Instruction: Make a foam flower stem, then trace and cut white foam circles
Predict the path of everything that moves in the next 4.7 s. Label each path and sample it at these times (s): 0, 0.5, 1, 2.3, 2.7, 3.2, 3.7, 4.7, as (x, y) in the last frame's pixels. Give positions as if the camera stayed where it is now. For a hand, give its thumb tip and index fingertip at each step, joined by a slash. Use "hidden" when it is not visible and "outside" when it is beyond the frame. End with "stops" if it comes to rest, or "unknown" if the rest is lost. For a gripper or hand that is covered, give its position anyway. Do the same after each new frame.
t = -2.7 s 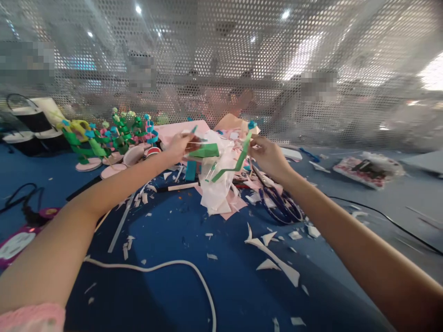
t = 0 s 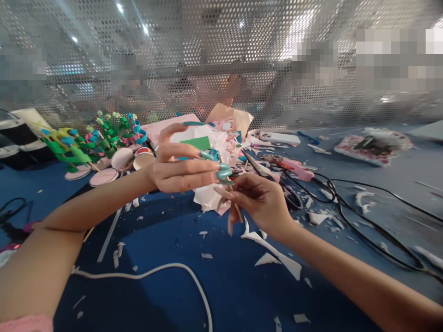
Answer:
wooden stick with blue foam flower: (231, 190) (233, 189) (233, 188) (232, 179) (236, 167) (235, 168) (239, 166) (223, 172)
green foam strip: hidden (191, 186) (196, 183) (195, 177) (211, 158) (212, 156) (215, 153) (197, 187)
left hand: (215, 181)/(200, 172) (204, 169)/(196, 163) unknown
right hand: (223, 192)/(234, 196) (221, 189)/(232, 197) (227, 184)/(230, 196) (227, 181)/(234, 190) (230, 176)/(240, 182) (227, 183)/(243, 184) (227, 178)/(245, 182) (229, 180)/(233, 184)

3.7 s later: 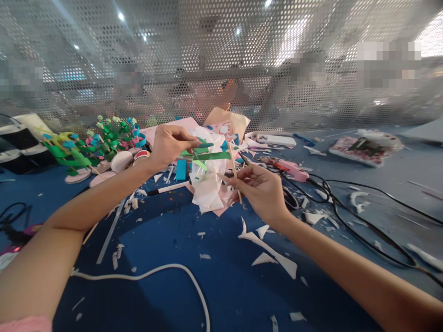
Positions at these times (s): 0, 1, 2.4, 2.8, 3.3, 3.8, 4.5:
wooden stick with blue foam flower: (234, 168) (219, 174) (215, 175) (216, 178) (228, 168) (224, 170) (221, 169)
green foam strip: (211, 156) (194, 189) (198, 186) (200, 186) (214, 162) (198, 175) (197, 175)
left hand: (205, 142)/(197, 144) (214, 170)/(219, 171) (208, 167)/(209, 172) (208, 168)/(208, 175) (222, 170)/(218, 127) (222, 169)/(218, 164) (218, 167)/(214, 164)
right hand: (222, 180)/(240, 183) (225, 181)/(229, 185) (228, 184)/(231, 194) (229, 186)/(228, 194) (232, 176)/(230, 183) (225, 179)/(224, 194) (216, 189)/(229, 192)

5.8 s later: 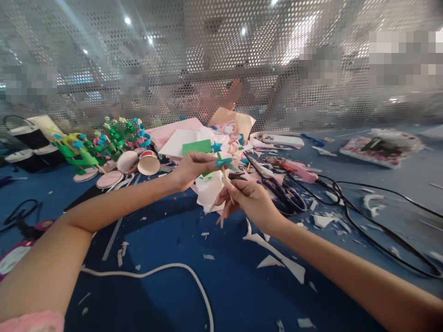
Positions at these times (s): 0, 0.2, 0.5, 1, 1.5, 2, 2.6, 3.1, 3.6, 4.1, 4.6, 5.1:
wooden stick with blue foam flower: (222, 167) (223, 166) (222, 166) (219, 166) (217, 165) (220, 165) (219, 167) (221, 165) (214, 168) (210, 164) (215, 169) (210, 169)
left hand: (223, 165)/(222, 163) (222, 162)/(220, 161) (222, 164)/(223, 162) (223, 167)/(216, 163) (223, 162)/(218, 163) (225, 170)/(223, 164) (225, 173)/(222, 168) (225, 171)/(221, 168) (217, 167)/(212, 167) (214, 169)/(214, 168) (218, 173)/(218, 170) (217, 174)/(214, 172)
right hand: (224, 184)/(221, 196) (219, 190)/(226, 191) (223, 184)/(223, 202) (218, 191)/(227, 197) (222, 186)/(225, 193) (220, 186)/(221, 203) (218, 190)/(222, 207) (218, 191)/(223, 203) (216, 190)/(223, 198) (213, 184)/(216, 193) (211, 189)/(220, 200) (210, 190)/(218, 197)

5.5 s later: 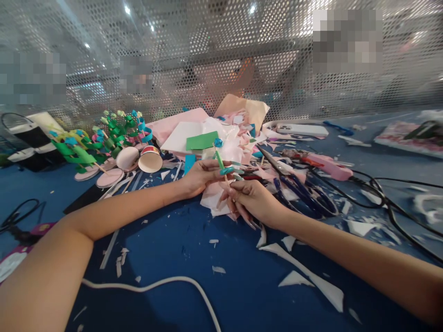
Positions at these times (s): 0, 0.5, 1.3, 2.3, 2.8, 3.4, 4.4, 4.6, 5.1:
left hand: (227, 172)/(229, 165) (227, 172)/(228, 167) (228, 172)/(228, 167) (226, 172)/(226, 167) (226, 173)/(226, 168) (227, 171)/(222, 169) (229, 176)/(227, 170) (229, 175)/(227, 170) (222, 159)/(218, 157)
right hand: (220, 190)/(224, 203) (221, 187)/(226, 203) (221, 188)/(225, 198) (220, 190)/(230, 200) (221, 190)/(228, 200) (217, 194)/(233, 193) (219, 193)/(231, 202) (219, 192)/(231, 201) (231, 175)/(228, 189)

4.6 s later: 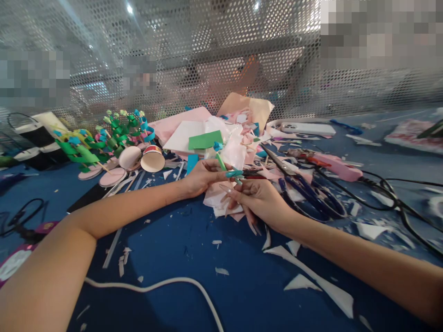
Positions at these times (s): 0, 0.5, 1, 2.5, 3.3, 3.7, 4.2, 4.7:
wooden stick with blue foam flower: (224, 168) (220, 162) (219, 160) (219, 169) (222, 168) stops
left hand: (232, 175)/(230, 170) (225, 159)/(221, 157) (222, 157)/(219, 155) (228, 177)/(226, 172) (229, 175)/(234, 167) (232, 173)/(238, 166) (231, 177)/(235, 169) (230, 182)/(233, 173)
right hand: (223, 192)/(234, 201) (235, 175)/(231, 190) (251, 173)/(244, 187) (227, 197)/(237, 210) (228, 190)/(247, 208) (226, 192)/(246, 211) (221, 195)/(249, 211) (222, 193)/(244, 210)

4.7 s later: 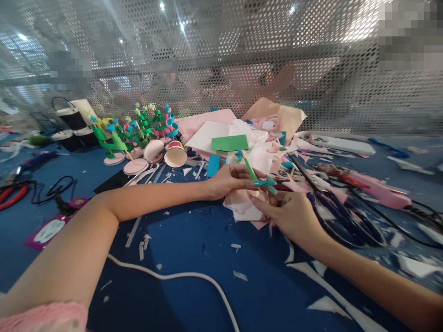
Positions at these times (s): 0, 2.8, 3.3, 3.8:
pink and blue foam flower on round base: (171, 127) (161, 121) (162, 122) (147, 124)
red paper cup: (176, 154) (176, 154) (174, 153) (159, 154)
right hand: (247, 197)/(270, 218) (171, 144)/(164, 138) (170, 138)/(167, 136) (223, 172)/(223, 165)

